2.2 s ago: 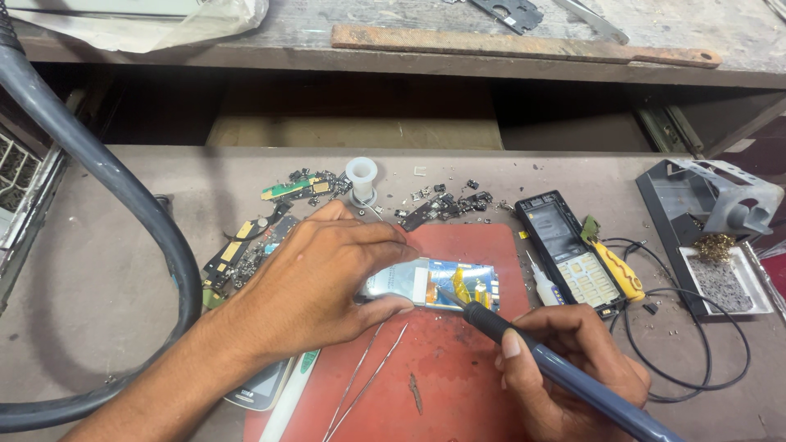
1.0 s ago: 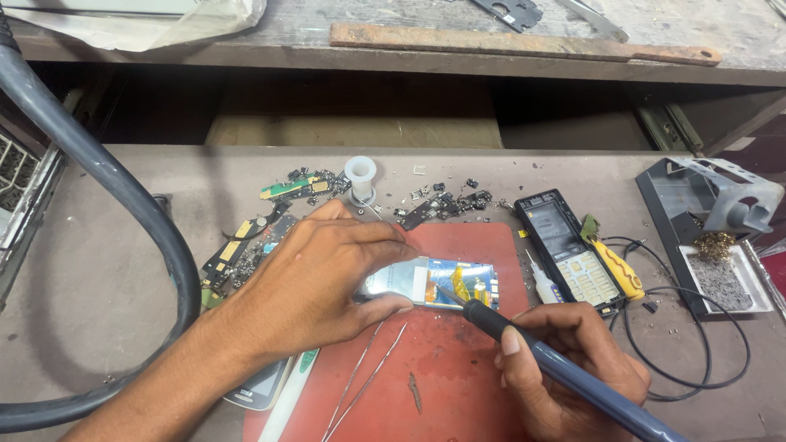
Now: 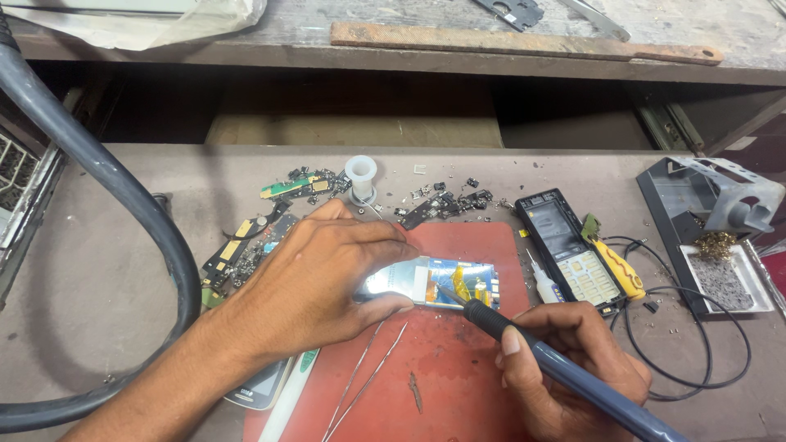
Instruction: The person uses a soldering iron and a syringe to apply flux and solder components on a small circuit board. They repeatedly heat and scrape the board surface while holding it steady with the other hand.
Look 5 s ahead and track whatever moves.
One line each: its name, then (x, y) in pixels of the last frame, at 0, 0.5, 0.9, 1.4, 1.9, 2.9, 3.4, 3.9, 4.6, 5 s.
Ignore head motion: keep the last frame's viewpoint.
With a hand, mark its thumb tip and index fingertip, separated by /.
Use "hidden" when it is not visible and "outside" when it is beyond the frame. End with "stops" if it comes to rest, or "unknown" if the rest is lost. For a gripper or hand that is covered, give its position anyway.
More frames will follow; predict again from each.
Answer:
blue soldering iron: (565, 371) (566, 372) (565, 372) (565, 371) (564, 372) (550, 372) (543, 372) (542, 373) (540, 365) (539, 366)
left hand: (402, 314)/(416, 261) (402, 314)/(416, 262) (402, 314)/(416, 262) (399, 312)/(413, 259) (399, 309)/(413, 258) (399, 308)/(410, 254) (397, 307)/(409, 248) (396, 307)/(408, 246) (395, 306)/(401, 246) (394, 305)/(401, 245)
right hand: (514, 328)/(522, 324) (513, 328)/(522, 323) (515, 328)/(524, 323) (514, 329)/(524, 324) (514, 329)/(524, 324) (512, 336)/(523, 331) (512, 344)/(527, 339) (520, 343)/(534, 341) (514, 339)/(532, 337) (511, 339)/(527, 336)

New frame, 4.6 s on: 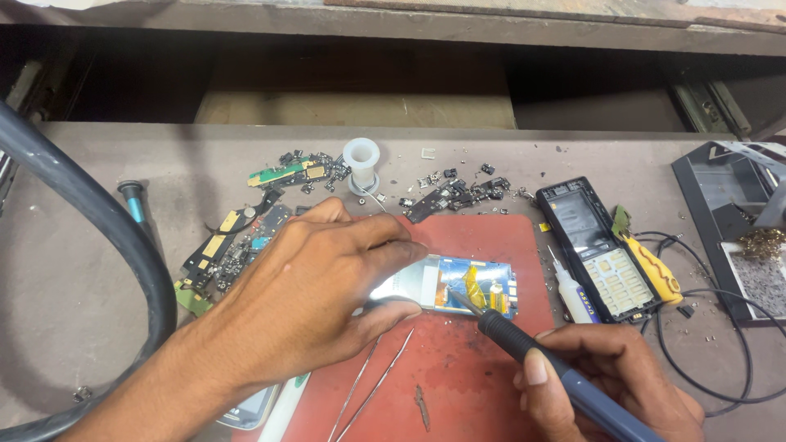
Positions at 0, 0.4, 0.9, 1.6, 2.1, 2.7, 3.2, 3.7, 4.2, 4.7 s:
left hand: (412, 319)/(419, 252) (411, 318)/(418, 251) (410, 317)/(406, 262) (406, 323)/(409, 259) (413, 320)/(425, 254) (424, 314)/(435, 268) (424, 311)/(432, 268) stops

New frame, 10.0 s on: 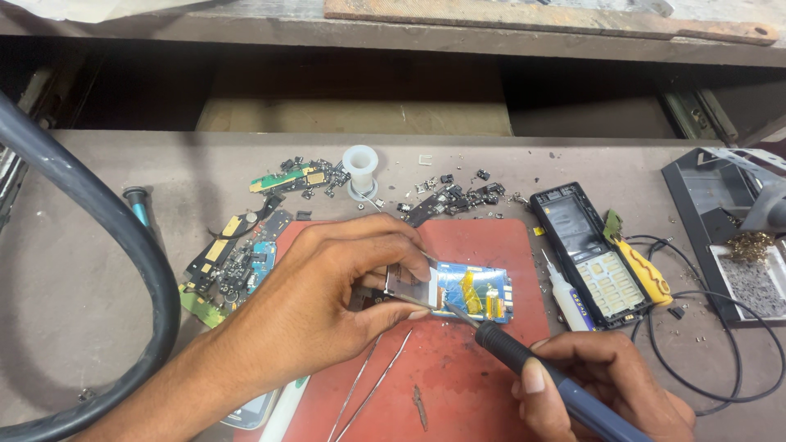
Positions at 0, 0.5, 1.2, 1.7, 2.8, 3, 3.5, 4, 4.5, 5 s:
left hand: (422, 315)/(421, 276) (423, 314)/(428, 281) (428, 323)/(437, 270) (432, 322)/(437, 264) (429, 322)/(440, 262) (428, 322)/(439, 263) (429, 323)/(440, 267) (428, 321)/(438, 266) (424, 296)/(428, 245) (422, 291)/(431, 268)
right hand: (535, 357)/(548, 354) (535, 357)/(549, 353) (538, 353)/(541, 321) (513, 347)/(534, 329) (508, 348)/(530, 337) stops

